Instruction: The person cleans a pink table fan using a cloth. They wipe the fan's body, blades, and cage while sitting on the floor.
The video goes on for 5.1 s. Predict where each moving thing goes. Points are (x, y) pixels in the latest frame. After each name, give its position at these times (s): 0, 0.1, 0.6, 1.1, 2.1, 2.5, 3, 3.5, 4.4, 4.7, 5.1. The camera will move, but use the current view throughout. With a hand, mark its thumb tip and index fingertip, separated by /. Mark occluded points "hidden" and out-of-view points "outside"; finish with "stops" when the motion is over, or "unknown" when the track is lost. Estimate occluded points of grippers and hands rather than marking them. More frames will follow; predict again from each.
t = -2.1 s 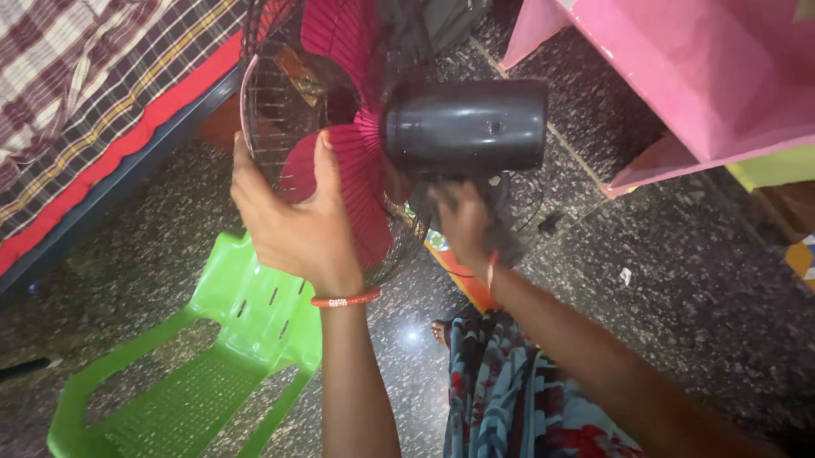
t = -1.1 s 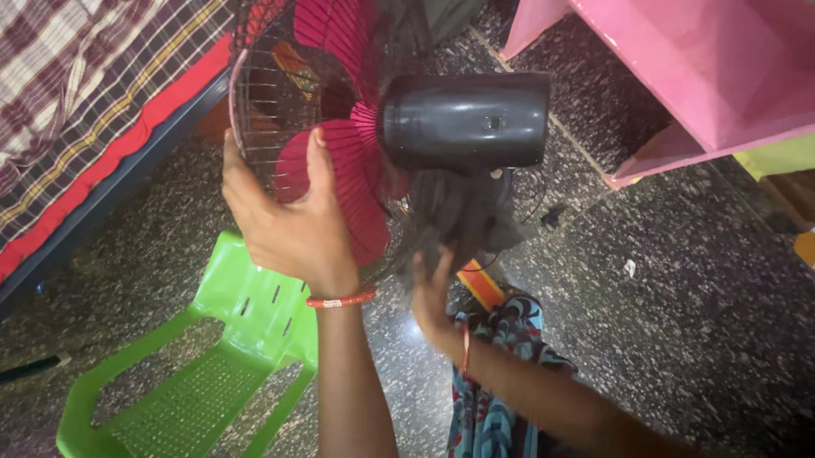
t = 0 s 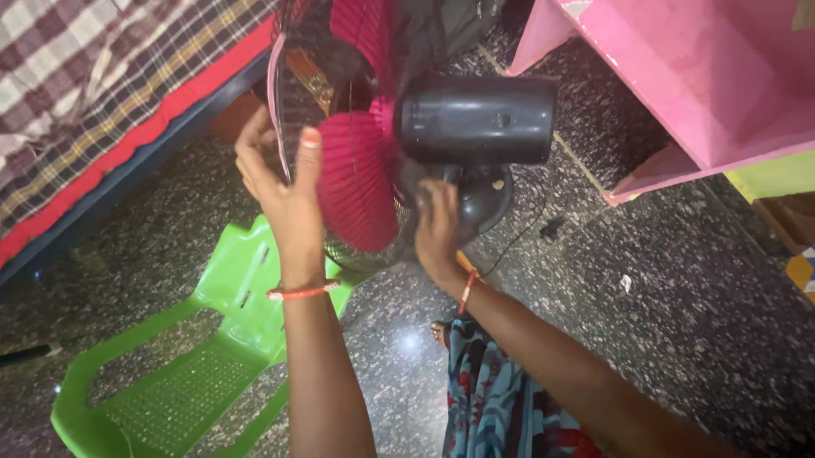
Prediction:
black fan with pink blades: (397, 120) (398, 121) (387, 125) (376, 137) (351, 140) (337, 139) (336, 143) (356, 147) (376, 130) stops
dark grey cloth: (418, 204) (417, 198) (437, 206) (403, 227) (355, 134) (399, 159) (462, 177) (507, 198) (537, 187) (548, 195) (543, 193)
left hand: (313, 134)/(267, 114) (292, 135)/(264, 112) (279, 148)/(258, 123) (252, 152)/(254, 123) (247, 149)/(231, 122) (244, 148)/(223, 122) (250, 147)/(218, 116) (250, 135)/(223, 107) (421, 86)/(410, 95) (414, 85)/(418, 92) (419, 89)/(421, 104)
right hand: (420, 206)/(419, 190) (409, 208)/(412, 193) (393, 189)/(396, 169) (355, 212)/(330, 197) (313, 49)/outside (417, 151)/(403, 103) (416, 124)/(447, 82) (526, 173)/(550, 143) (480, 180)/(487, 166) (475, 182)/(489, 158) (474, 184)/(493, 163)

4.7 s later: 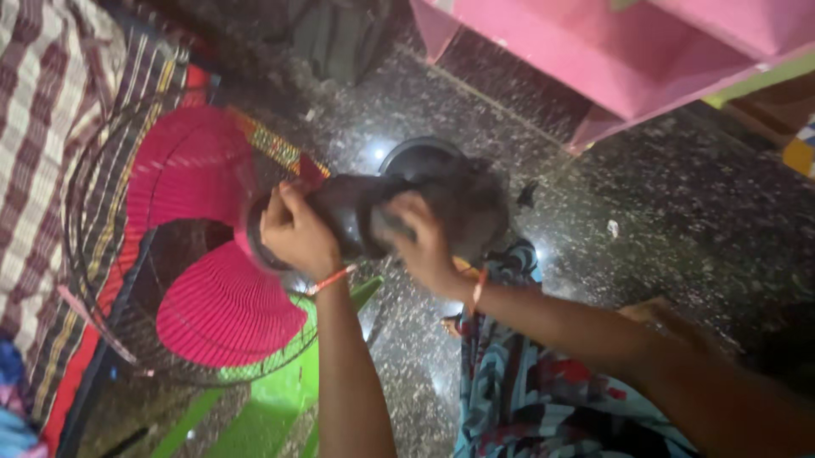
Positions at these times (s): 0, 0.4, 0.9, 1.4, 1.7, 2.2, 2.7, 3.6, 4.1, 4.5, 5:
right hand: (384, 229)/(386, 205) (383, 232)/(391, 209) (383, 215)/(387, 191) (390, 222)/(384, 198) (387, 224)/(382, 203) (389, 234)/(379, 215) (395, 234)/(383, 220) (394, 241)/(392, 220) (394, 236)/(398, 218) stops

